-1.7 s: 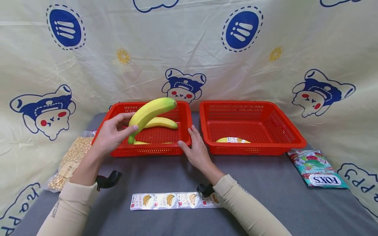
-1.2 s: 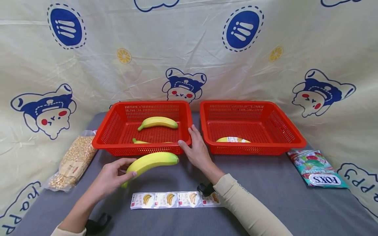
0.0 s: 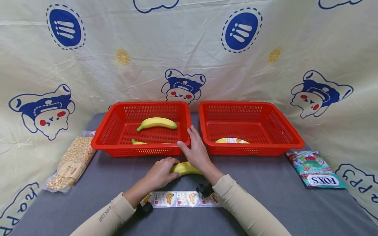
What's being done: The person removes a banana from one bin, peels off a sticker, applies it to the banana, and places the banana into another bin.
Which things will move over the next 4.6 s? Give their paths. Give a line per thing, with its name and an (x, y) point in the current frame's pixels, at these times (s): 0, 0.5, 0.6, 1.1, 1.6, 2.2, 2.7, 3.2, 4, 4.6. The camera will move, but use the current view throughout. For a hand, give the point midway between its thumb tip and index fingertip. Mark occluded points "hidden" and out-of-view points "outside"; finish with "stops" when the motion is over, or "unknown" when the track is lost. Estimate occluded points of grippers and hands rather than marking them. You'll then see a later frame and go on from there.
left hand: (187, 168) (188, 169) (189, 175) (194, 197) stops
right hand: (190, 135) (190, 135) (190, 135) (190, 135) (192, 139) (218, 180) (218, 191) (218, 194) stops

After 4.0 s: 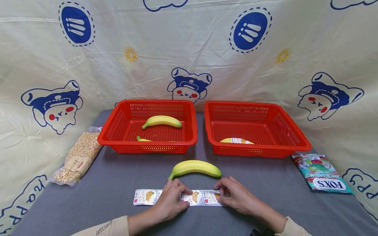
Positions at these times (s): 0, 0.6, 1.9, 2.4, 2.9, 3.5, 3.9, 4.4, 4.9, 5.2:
white sticker with banana picture: (214, 197) (215, 197) (216, 192) (200, 183) (201, 179) (199, 164) stops
right hand: (223, 194) (223, 194) (223, 186) (211, 181) (212, 175) (210, 166) (210, 165) (210, 165) (210, 164) (207, 164)

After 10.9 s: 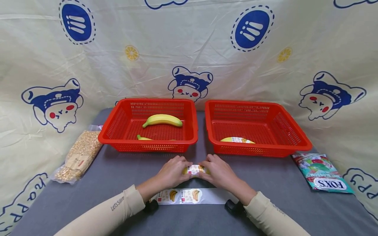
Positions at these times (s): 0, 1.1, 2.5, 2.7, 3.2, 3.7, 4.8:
yellow banana: (194, 170) (193, 171) (194, 171) (194, 172) (217, 148) (241, 120) (234, 129)
white sticker with banana picture: (197, 170) (197, 170) (196, 171) (197, 171) (221, 148) (243, 119) (238, 128)
left hand: (199, 169) (188, 172) (187, 172) (188, 171) (207, 149) (230, 124) (234, 129)
right hand: (205, 171) (211, 171) (262, 145) stops

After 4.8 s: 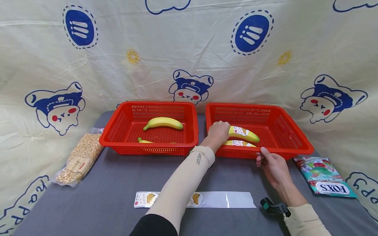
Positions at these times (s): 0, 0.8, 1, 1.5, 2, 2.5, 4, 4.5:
left hand: (234, 132) (233, 136) (234, 135) (238, 130) (214, 124) (179, 106) (161, 137) (158, 144)
right hand: (263, 149) (263, 149) (263, 149) (262, 149) (251, 153) (216, 149) (197, 137) (197, 138)

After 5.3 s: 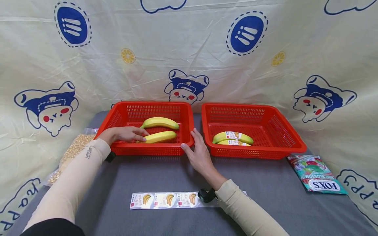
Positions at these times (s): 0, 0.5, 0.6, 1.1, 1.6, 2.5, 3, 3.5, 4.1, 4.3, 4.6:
yellow banana: (156, 138) (152, 131) (151, 129) (150, 112) (149, 111) (159, 171) (180, 170) (188, 169) stops
left hand: (155, 139) (154, 134) (154, 132) (149, 115) (144, 118) (155, 173) (178, 170) (186, 168) (186, 168) (185, 166) (184, 165)

